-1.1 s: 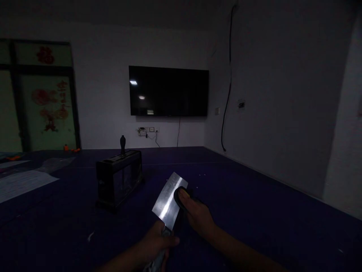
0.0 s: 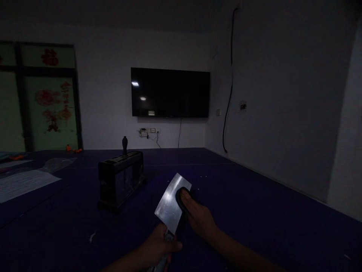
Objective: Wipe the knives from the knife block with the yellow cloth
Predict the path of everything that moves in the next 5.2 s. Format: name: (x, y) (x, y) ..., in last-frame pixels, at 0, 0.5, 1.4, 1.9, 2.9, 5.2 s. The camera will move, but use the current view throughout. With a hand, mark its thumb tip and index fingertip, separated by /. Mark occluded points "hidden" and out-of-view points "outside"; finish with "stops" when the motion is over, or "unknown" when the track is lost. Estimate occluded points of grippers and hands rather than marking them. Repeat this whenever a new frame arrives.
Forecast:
yellow and dark gray cloth: (184, 199) (193, 192) (177, 220) (184, 201) (189, 195) (176, 220)
left hand: (183, 245)/(175, 237) (183, 251)/(175, 240) (185, 251)/(178, 227) (184, 252)/(177, 237) (185, 256)/(178, 242) unknown
right hand: (192, 213)/(180, 194) (197, 204)/(191, 184) (178, 237)/(166, 228) (190, 213)/(177, 199) (195, 207)/(184, 191) (177, 246)/(164, 227)

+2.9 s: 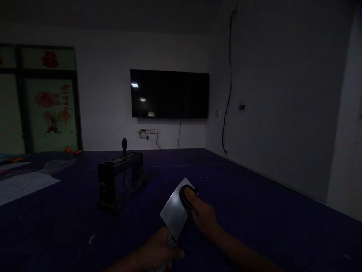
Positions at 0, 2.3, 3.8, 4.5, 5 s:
yellow and dark gray cloth: (189, 196) (177, 222) (178, 213) (182, 206) (178, 218)
right hand: (195, 208)/(184, 192) (177, 247)/(164, 229) (182, 234)/(168, 216) (186, 223)/(174, 206) (177, 240)/(165, 223)

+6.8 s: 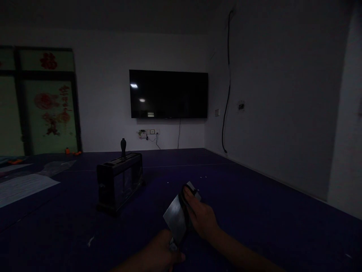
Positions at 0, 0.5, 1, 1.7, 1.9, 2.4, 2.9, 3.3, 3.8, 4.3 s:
steel cleaver: (180, 212) (181, 212) (180, 213) (181, 214) (181, 214) (177, 212) (177, 211) (177, 210) (173, 206) (168, 205)
yellow and dark gray cloth: (189, 196) (183, 203) (193, 194) (193, 194) (194, 194) (190, 197) (182, 205) (178, 213) (177, 215) (180, 212)
left hand: (183, 260)/(178, 248) (183, 261)/(179, 248) (183, 261)/(178, 248) (183, 262)/(178, 251) (184, 261)/(179, 252) (183, 258)/(180, 246) (183, 256)/(180, 244) (185, 256)/(181, 243) (182, 247)/(178, 238) (178, 239)/(173, 234)
right hand: (191, 208)/(182, 191) (187, 220)/(175, 202) (195, 201)/(189, 186) (193, 202)/(188, 187) (195, 200)/(190, 186) (191, 208)/(184, 191) (186, 223)/(174, 204) (182, 234)/(168, 218) (181, 238)/(168, 222) (184, 228)/(173, 213)

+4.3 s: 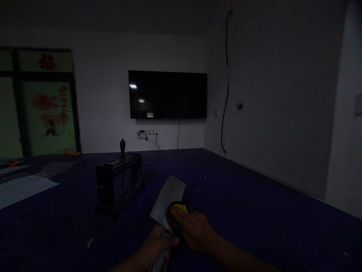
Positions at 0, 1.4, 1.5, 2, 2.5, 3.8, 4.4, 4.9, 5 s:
steel cleaver: (167, 206) (173, 205) (172, 205) (165, 200) (168, 202) (177, 203) (175, 203) (173, 203) (172, 202)
yellow and dark gray cloth: (179, 212) (187, 224) (186, 224) (186, 216) (174, 219) (170, 212) (171, 212) (172, 215) (172, 216)
left hand: (178, 239)/(173, 235) (175, 240)/(179, 241) (174, 239)/(177, 241) (173, 234)/(170, 234) (174, 242)/(178, 230) (177, 262)/(181, 247) (179, 258)/(182, 243) (178, 255)/(181, 230) (178, 255)/(181, 229)
right hand: (183, 228)/(172, 213) (182, 206)/(179, 205) (181, 206)/(178, 204) (186, 208)/(182, 204) (177, 248)/(165, 224) (182, 236)/(161, 214) (180, 237)/(161, 216) (180, 241)/(161, 222) (179, 241)/(161, 224)

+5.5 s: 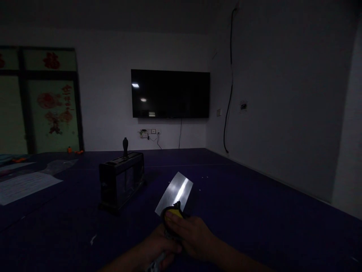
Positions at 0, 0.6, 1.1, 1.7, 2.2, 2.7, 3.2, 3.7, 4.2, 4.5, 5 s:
steel cleaver: (173, 201) (170, 203) (178, 206) (181, 206) (182, 209) (179, 208) (174, 205) (172, 204) (172, 204) (172, 204) (175, 205)
yellow and dark gray cloth: (175, 216) (179, 210) (179, 209) (176, 209) (179, 203) (178, 203) (178, 205) (178, 206) (180, 204) (182, 201) (184, 201)
left hand: (179, 250)/(184, 231) (179, 244)/(172, 239) (184, 257)/(177, 246) (186, 264)/(184, 247) (187, 263)/(179, 248) (185, 256)/(177, 243) (182, 249)/(176, 239) (181, 243)/(174, 236) (182, 246)/(175, 238) (181, 249)/(175, 238) (183, 255)/(176, 242)
right hand: (181, 240)/(164, 223) (186, 232)/(170, 211) (186, 229)/(172, 209) (183, 237)/(167, 213) (185, 217)/(171, 205) (186, 217)/(172, 205) (188, 220)/(172, 206) (189, 222)/(172, 207) (191, 217)/(175, 201) (193, 215)/(178, 199) (193, 213)/(181, 199)

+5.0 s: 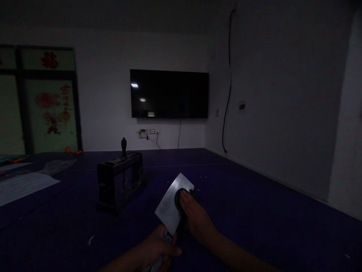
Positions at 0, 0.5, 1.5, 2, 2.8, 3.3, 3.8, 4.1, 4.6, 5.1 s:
steel cleaver: (174, 205) (180, 208) (181, 209) (178, 209) (173, 206) (173, 206) (175, 207) (179, 208) stops
yellow and dark gray cloth: (182, 200) (187, 198) (189, 194) (187, 194) (185, 196) (190, 193) (191, 192) stops
left hand: (181, 254)/(175, 241) (184, 266)/(176, 247) (184, 267)/(178, 249) (184, 265)/(175, 246) (183, 253)/(175, 243) (182, 254)/(175, 242) (183, 259)/(175, 247) (185, 265)/(175, 251) (185, 271)/(177, 253) (185, 267)/(177, 251)
right hand: (191, 213)/(179, 198) (193, 210)/(182, 196) (187, 207)/(183, 191) (187, 207)/(183, 191) (186, 208)/(181, 192) (190, 203)/(186, 188) (190, 203)/(188, 187) stops

